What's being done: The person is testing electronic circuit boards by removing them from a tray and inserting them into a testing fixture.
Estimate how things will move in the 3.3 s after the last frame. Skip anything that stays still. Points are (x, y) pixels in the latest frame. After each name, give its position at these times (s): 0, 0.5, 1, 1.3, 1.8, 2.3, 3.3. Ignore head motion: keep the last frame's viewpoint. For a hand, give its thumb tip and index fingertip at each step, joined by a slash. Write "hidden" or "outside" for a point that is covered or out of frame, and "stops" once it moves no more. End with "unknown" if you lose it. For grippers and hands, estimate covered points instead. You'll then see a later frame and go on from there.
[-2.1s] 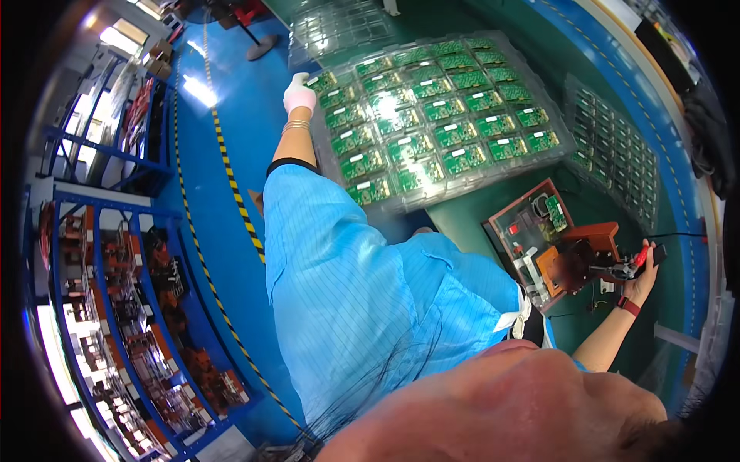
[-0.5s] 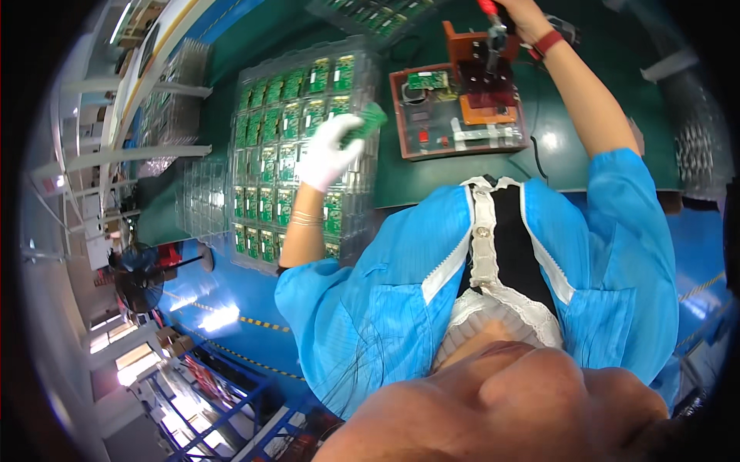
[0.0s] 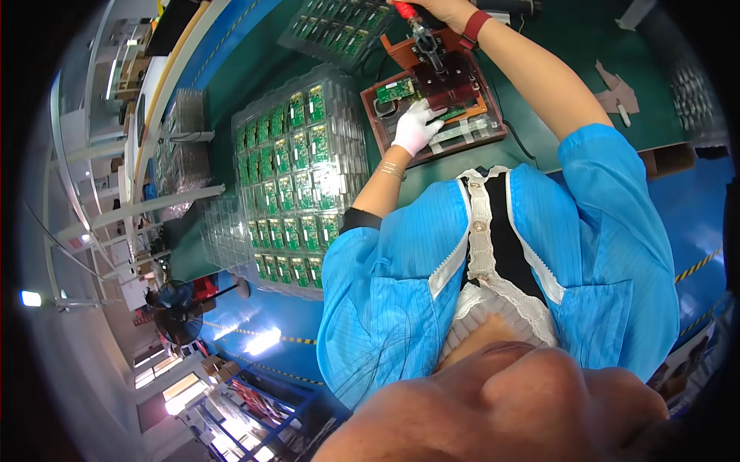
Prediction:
green circuit board: (452, 113) (468, 105) (475, 107) (471, 107) (468, 106) hidden hidden
black remote control: hidden hidden hidden hidden hidden (455, 100) (505, 115)
red-handled toggle clamp lever: (405, 9) (404, 11) (415, 13) (412, 16) (413, 11) (443, 73) (458, 86)
left hand: (441, 123)/(442, 109) (453, 119)/(456, 103) (471, 127)/(463, 105) (472, 130)/(460, 105) (457, 129)/(451, 112) (402, 143)/(395, 127) (396, 140)/(379, 131)
right hand: (386, 4)/(388, 9) (384, 2)/(386, 8) (411, 1)/(411, 6) (401, 10)/(402, 17) (405, 4)/(404, 11) (457, 92)/(440, 88) (503, 128)/(501, 109)

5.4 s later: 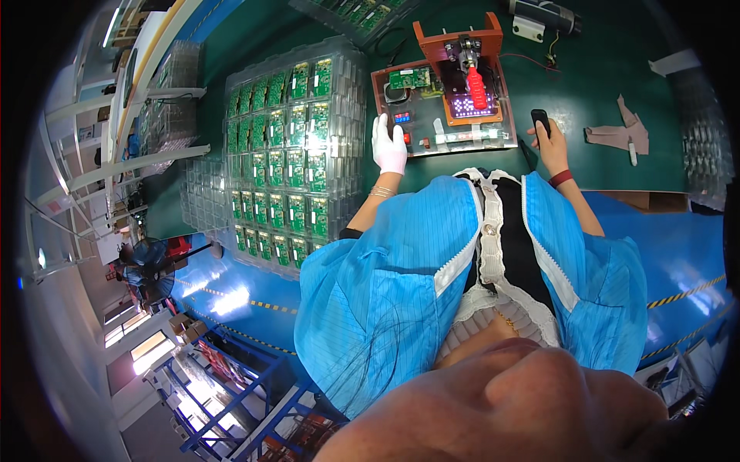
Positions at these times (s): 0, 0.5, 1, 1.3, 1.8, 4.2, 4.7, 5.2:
black remote control: (540, 124) (538, 123) (538, 123) (539, 123) (516, 137) (542, 130) stops
right hand: (539, 124)/(535, 124) (539, 125)/(534, 124) (538, 125)/(534, 123) (538, 126)/(534, 123) (515, 137)/(511, 134) (542, 125)/(537, 119) unknown

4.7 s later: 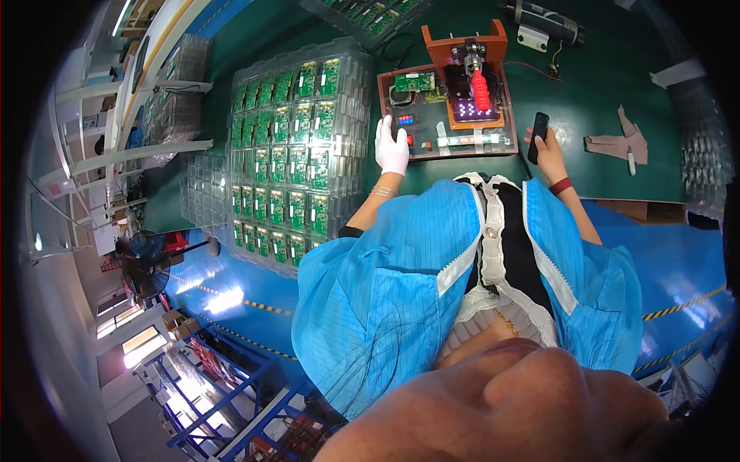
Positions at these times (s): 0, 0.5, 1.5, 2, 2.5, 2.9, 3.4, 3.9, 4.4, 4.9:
black remote control: (540, 137) (538, 136) (538, 137) (538, 137) (537, 137) (535, 138) (481, 159) (484, 159) (492, 158) (490, 160)

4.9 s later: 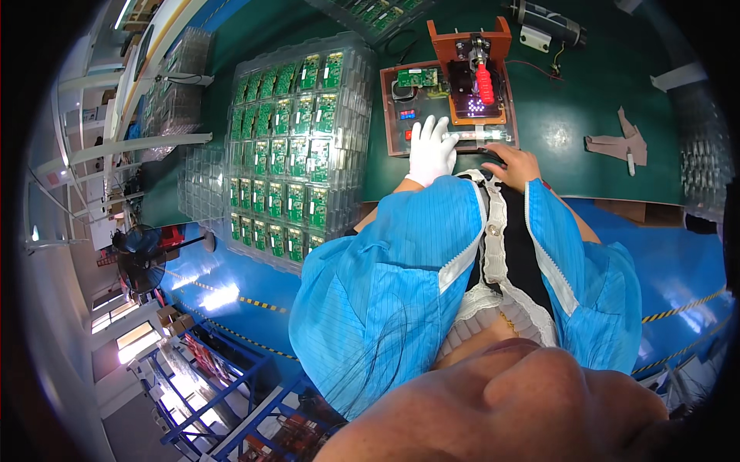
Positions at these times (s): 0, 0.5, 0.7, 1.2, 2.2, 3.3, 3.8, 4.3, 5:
black remote control: (491, 156) hidden hidden hidden hidden hidden hidden hidden (523, 142)
left hand: (450, 153)/(457, 131) (441, 160)/(446, 134) stops
right hand: (488, 166)/(489, 147) (493, 161)/(493, 143) (489, 168)/(486, 146) (489, 165)/(486, 141) (489, 164)/(485, 141) (488, 165)/(485, 142) (489, 165)/(485, 143) (489, 165)/(486, 143) (508, 149)/(511, 135)

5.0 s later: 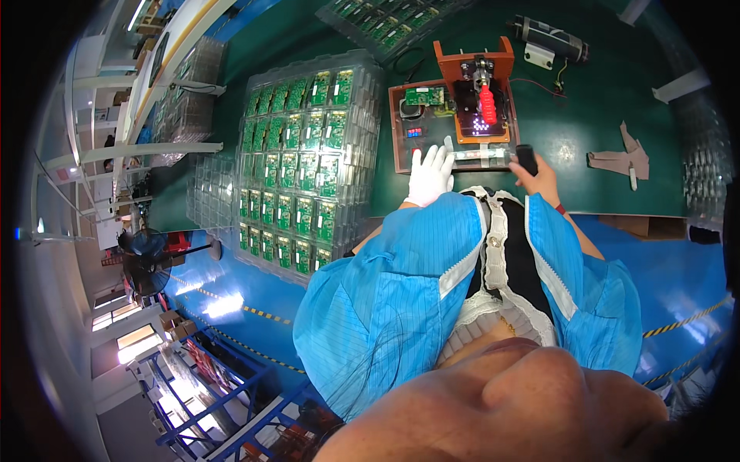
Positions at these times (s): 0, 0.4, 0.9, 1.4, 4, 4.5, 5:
left hand: (448, 178)/(449, 153) (448, 177)/(449, 154) (447, 178)/(448, 153) (422, 158)/(407, 136) (416, 155)/(401, 137) unknown
right hand: (511, 167)/(514, 153) (527, 150)/(517, 146) (534, 146)/(512, 148) (529, 148)/(511, 160) (516, 158)/(507, 152) (520, 153)/(507, 153) (535, 147)/(524, 145)

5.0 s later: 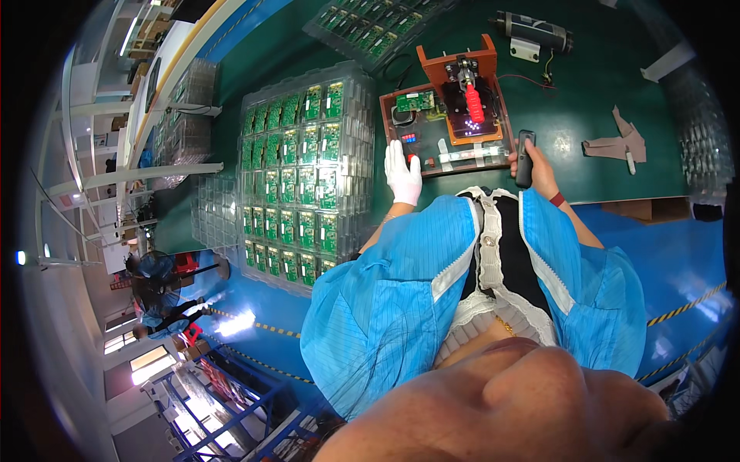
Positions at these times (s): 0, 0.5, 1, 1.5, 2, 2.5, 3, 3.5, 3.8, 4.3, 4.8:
black remote control: (525, 157) (534, 147) (517, 148) (514, 147) (516, 146) (515, 145) (515, 144) (514, 158) (524, 154) (477, 133) hidden
red-handled toggle clamp lever: (474, 105) (474, 105) (474, 105) (474, 105) (474, 105) (474, 105) (474, 105) (474, 105) (474, 105) (472, 98) (455, 23)
right hand: (529, 142)/(518, 141) (525, 156)/(532, 140) (513, 159)/(517, 139) (510, 158)/(513, 136) (509, 156)/(513, 136) (509, 156)/(513, 136) (510, 154)/(513, 137) (512, 169)/(512, 152) (516, 162)/(517, 148) (481, 127)/(469, 116) (446, 12)/(454, 10)

